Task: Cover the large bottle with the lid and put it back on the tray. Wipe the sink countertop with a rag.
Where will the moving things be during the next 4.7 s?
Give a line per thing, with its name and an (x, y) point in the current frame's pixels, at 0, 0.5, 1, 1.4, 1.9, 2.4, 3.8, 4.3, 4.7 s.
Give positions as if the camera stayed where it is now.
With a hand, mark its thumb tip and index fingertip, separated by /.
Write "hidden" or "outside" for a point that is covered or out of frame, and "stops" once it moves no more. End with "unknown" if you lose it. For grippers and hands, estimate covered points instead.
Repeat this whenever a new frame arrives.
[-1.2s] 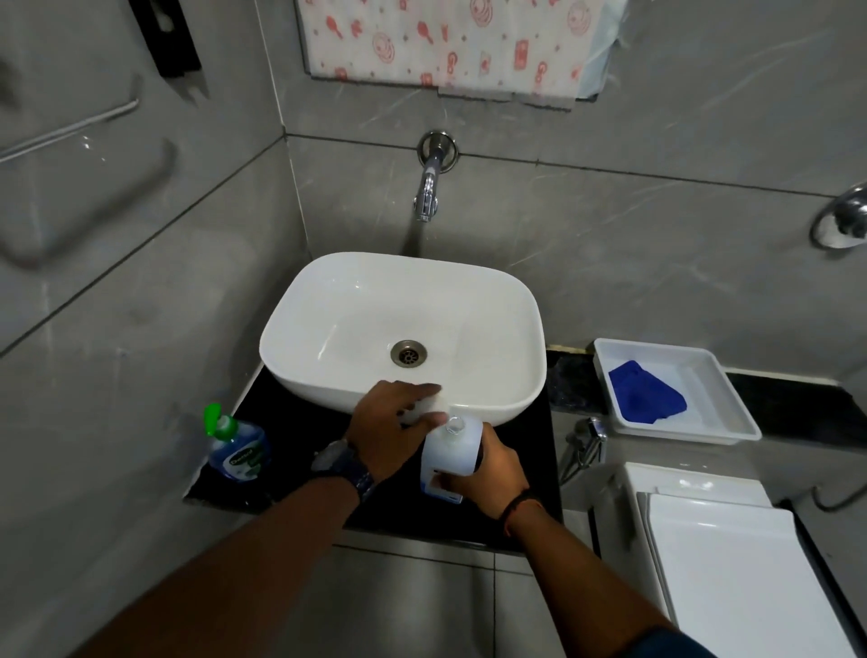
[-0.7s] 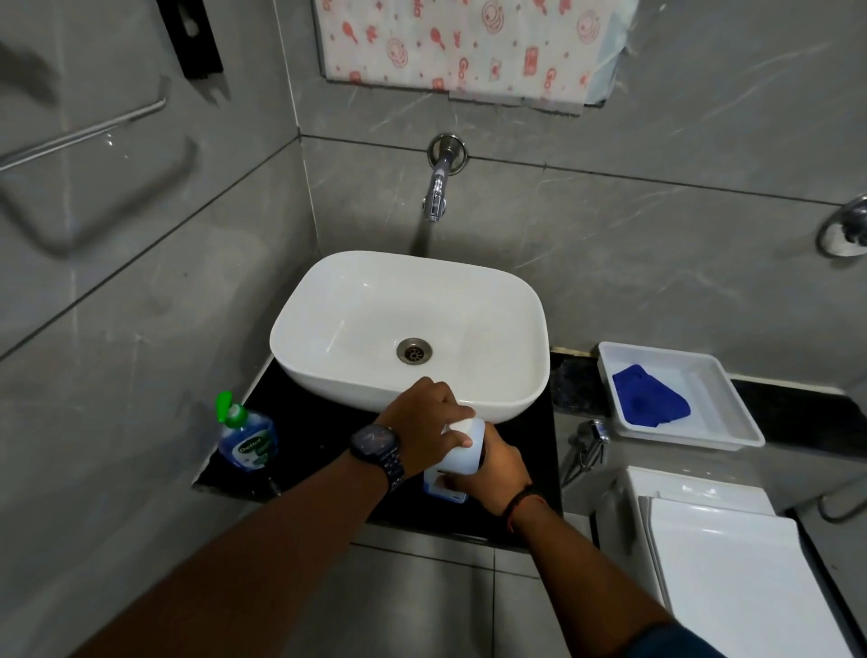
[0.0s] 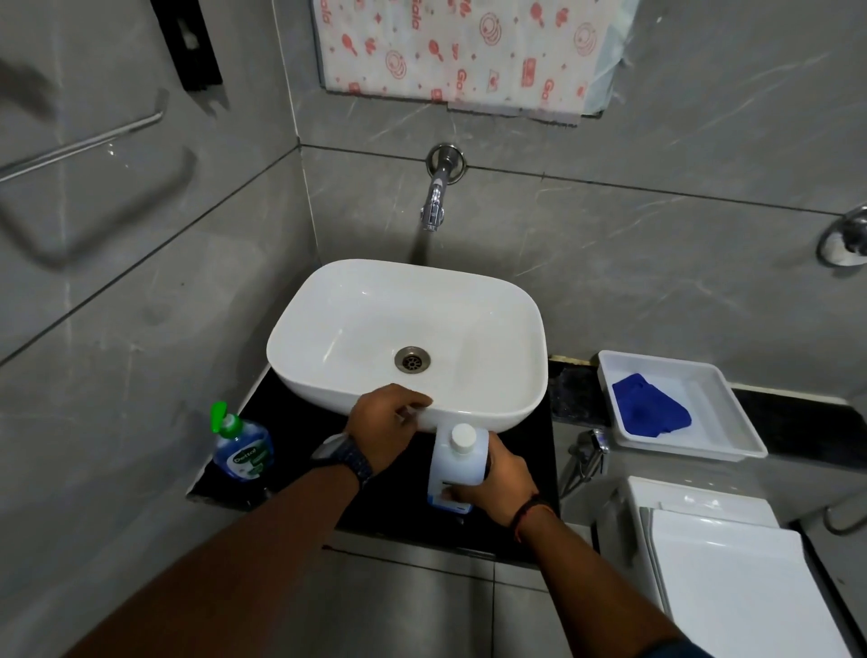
large translucent bottle of blue liquid: (457, 468) (460, 468) (465, 463) (504, 454) (679, 372) (719, 359) (702, 370) stops
small white bottle lid: (463, 436) (466, 436) (470, 436) (529, 408) (715, 331) (736, 332) (727, 346) stops
blue rag: (648, 407) (648, 407) (648, 407) (648, 407) (648, 407) (648, 407) (656, 390) (638, 416) (527, 463)
left hand: (429, 421)/(430, 403) (462, 448)/(477, 425) (458, 486)/(461, 403) (510, 496)/(494, 440) (684, 416)/(660, 360) (660, 391)/(627, 355) (647, 394)/(631, 358) (616, 445)/(600, 406) (414, 512)/(394, 457)
right hand: (441, 491)/(463, 434) (444, 491)/(463, 433) (464, 497)/(466, 432) (517, 483)/(511, 427) (663, 377)/(703, 368) (707, 359)/(742, 356) (659, 389)/(669, 385) (631, 412)/(637, 407) (492, 466)/(505, 478)

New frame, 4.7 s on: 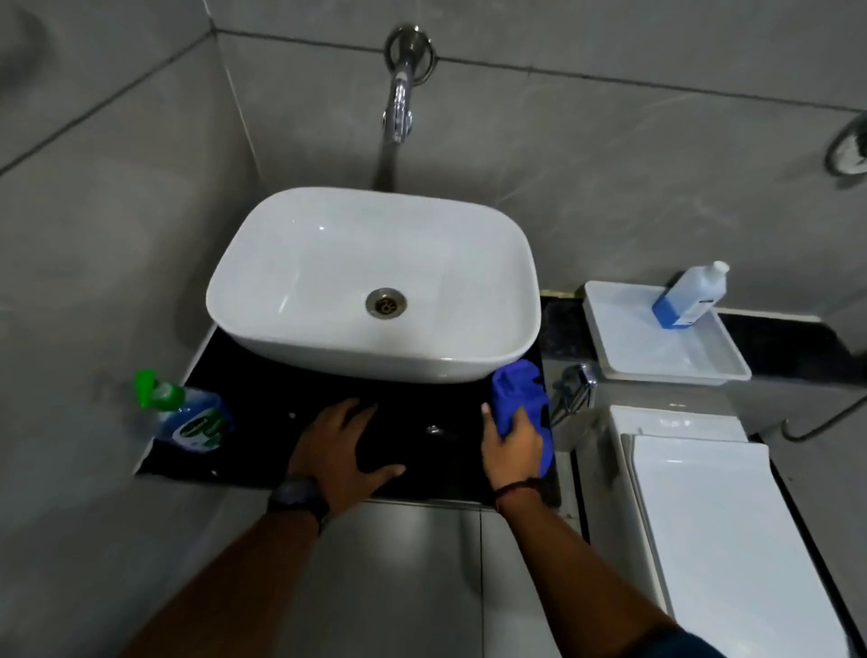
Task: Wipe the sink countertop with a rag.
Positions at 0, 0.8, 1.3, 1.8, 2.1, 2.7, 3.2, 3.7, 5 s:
blue rag: (522, 407) (397, 426) (461, 448) (390, 431) (382, 431) (448, 437) (430, 437) (448, 450) (631, 317)
left hand: (401, 470)/(373, 412) (354, 489)/(300, 407) (356, 494)/(307, 415) (357, 489)/(302, 407) (359, 491)/(304, 407) (361, 491)/(311, 412) (364, 490)/(313, 409) (375, 493)/(340, 409) (633, 358)/(604, 305)
right hand: (483, 413)/(497, 424) (370, 416)/(404, 385) (443, 454)/(463, 411) (357, 430)/(386, 391) (359, 448)/(373, 402) (415, 432)/(443, 392) (393, 497)/(415, 416) (436, 491)/(432, 450) (618, 356)/(614, 324)

